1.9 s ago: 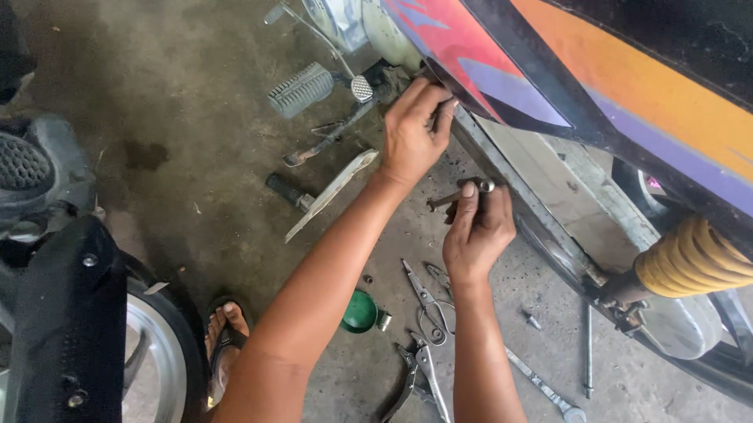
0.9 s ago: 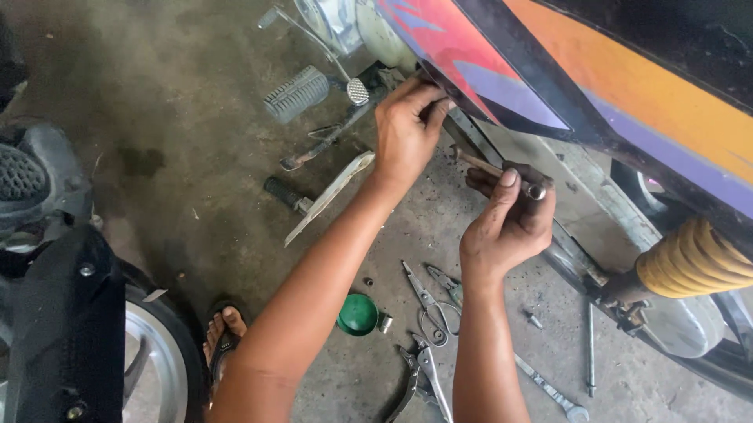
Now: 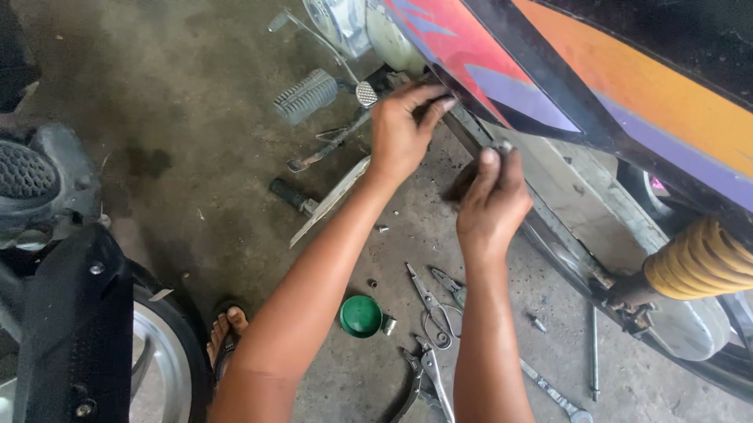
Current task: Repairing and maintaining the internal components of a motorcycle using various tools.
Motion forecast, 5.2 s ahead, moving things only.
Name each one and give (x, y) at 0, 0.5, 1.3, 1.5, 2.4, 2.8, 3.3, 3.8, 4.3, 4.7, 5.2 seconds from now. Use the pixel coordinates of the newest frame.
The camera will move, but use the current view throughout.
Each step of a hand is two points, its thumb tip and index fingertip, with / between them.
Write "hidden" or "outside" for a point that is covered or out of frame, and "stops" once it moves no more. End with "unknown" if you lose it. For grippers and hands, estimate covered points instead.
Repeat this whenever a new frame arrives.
small metal wrench: (485, 165) (466, 137) (470, 128) (464, 137) (485, 129) (491, 141) (485, 154) (489, 136) (488, 156) (489, 137) (479, 155)
right hand: (488, 149)/(485, 159) (471, 161)/(468, 143) (475, 144)/(480, 145) (464, 145)/(469, 143) (494, 125)/(510, 131) (507, 144)/(507, 152) (491, 170)/(483, 183) (506, 149)/(522, 151) (495, 177)/(496, 180) (506, 142)/(520, 140) (489, 182)/(487, 179)

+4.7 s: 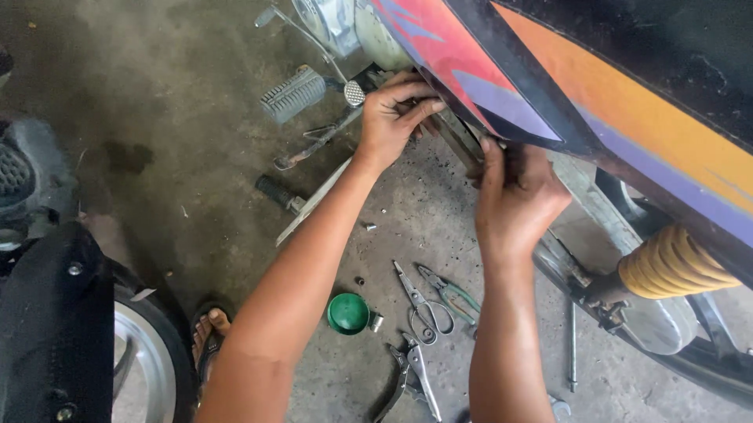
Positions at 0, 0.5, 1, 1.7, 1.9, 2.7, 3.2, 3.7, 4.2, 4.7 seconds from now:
small metal wrench: (478, 136) (467, 153) (467, 157) (470, 149) (458, 160) (475, 149) (458, 158) (466, 158) (441, 148) (489, 144)
right hand: (495, 142)/(508, 140) (478, 181)/(476, 177) (469, 178)/(475, 177) (490, 159)/(495, 159) (461, 189)/(467, 190) (496, 162)/(498, 156) (465, 192)/(468, 193) (490, 180)/(493, 177) (427, 178)/(427, 189) (517, 154)/(524, 152)

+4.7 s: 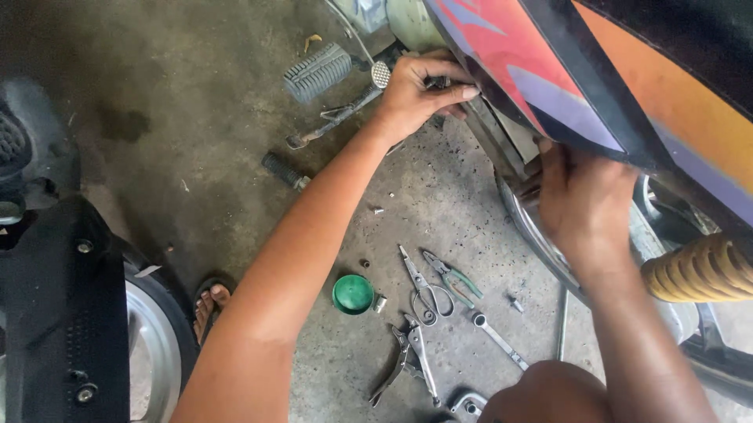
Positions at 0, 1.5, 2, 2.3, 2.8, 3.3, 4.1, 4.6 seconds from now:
small metal wrench: (526, 132) (472, 210) (479, 204) (491, 202) (499, 194) (499, 198) (492, 210) (432, 177)
left hand: (473, 91)/(476, 83) (482, 95)/(475, 85) (480, 94)/(480, 91) (483, 95)/(479, 92) (474, 94)/(473, 90) (481, 95)/(474, 93) (475, 101)/(472, 94) (455, 88)/(458, 77)
right hand: (556, 143)/(562, 142) (488, 219)/(491, 222) (494, 197)/(503, 198) (510, 178)/(513, 194) (512, 176)/(528, 184) (513, 177)/(528, 185) (507, 184)/(521, 181) (452, 120)/(449, 129)

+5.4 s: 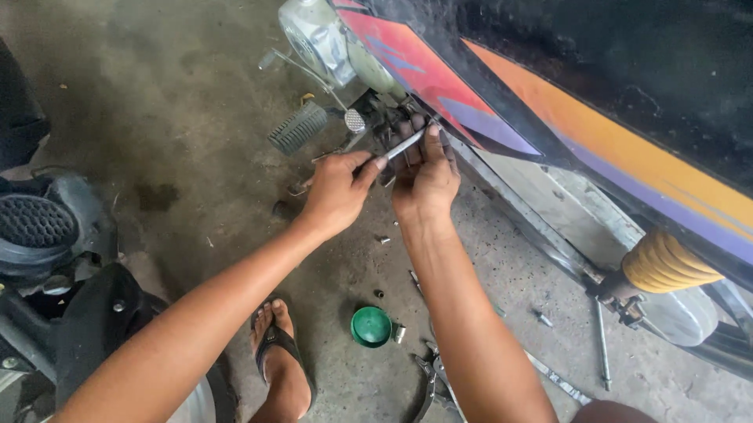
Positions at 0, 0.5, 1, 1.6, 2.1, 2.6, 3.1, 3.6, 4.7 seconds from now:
small metal wrench: (402, 146) (398, 139) (394, 144) (396, 147) (395, 165) (393, 163) (396, 158) (401, 163) (404, 156)
left hand: (382, 164)/(378, 166) (377, 153)/(370, 148) (373, 160)/(362, 159) (380, 168)/(370, 170) (372, 179)/(374, 173) (387, 180)/(370, 190) (392, 157)/(380, 173) (386, 183)/(385, 197) (380, 164)/(375, 192)

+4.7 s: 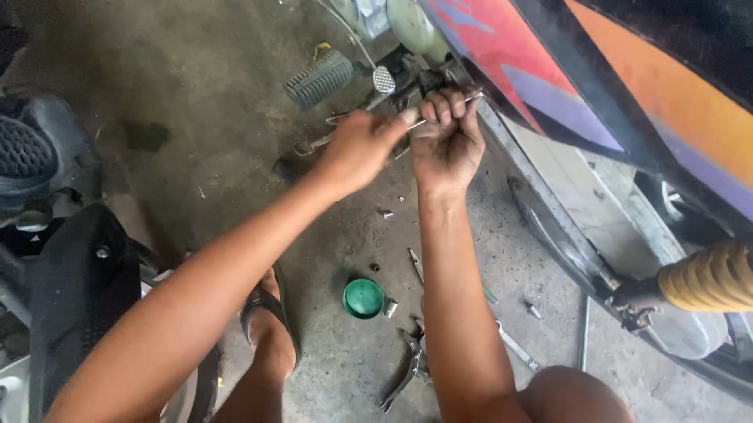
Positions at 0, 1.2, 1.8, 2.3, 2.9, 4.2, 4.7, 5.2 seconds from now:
small metal wrench: (433, 115) (430, 100) (436, 108) (442, 122) (438, 141) (503, 151) (507, 128) (504, 122)
left hand: (407, 120)/(394, 152) (396, 110)/(393, 101) (409, 117)/(410, 125) (461, 150)/(423, 119) (422, 53)/(416, 86) (470, 90)/(474, 93) (464, 89)/(473, 78) (466, 91)/(471, 83)
right hand: (478, 102)/(478, 94) (449, 90)/(441, 72) (464, 93)/(449, 75) (469, 84)/(449, 70) (444, 104)/(434, 108) (546, 130)/(517, 153) (513, 137)/(511, 124) (519, 130)/(521, 120)

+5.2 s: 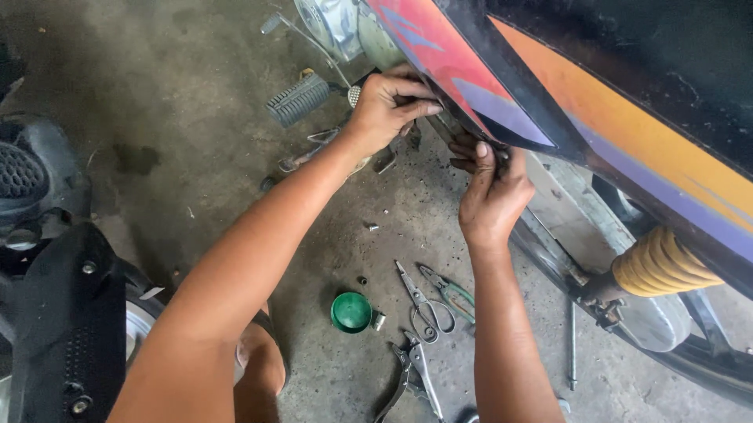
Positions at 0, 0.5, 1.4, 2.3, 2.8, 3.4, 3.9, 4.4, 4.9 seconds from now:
small metal wrench: (471, 136) (476, 149) (470, 144) (454, 153) (468, 288) (463, 291) (464, 291) (461, 289) (458, 288)
left hand: (438, 109)/(442, 101) (440, 102)/(439, 94) (438, 107)/(436, 100) (436, 119)/(438, 104) (450, 110)/(445, 100) (443, 120)/(442, 106) (444, 120)/(440, 107) (441, 120)/(439, 110) (438, 125)/(433, 104)
right hand: (484, 143)/(486, 134) (480, 159)/(481, 163) (489, 160)/(485, 163) (458, 190)/(465, 182) (492, 298)/(493, 303) (475, 296)/(485, 312) (481, 296)/(488, 310) (475, 295)/(486, 308) (471, 292)/(483, 303)

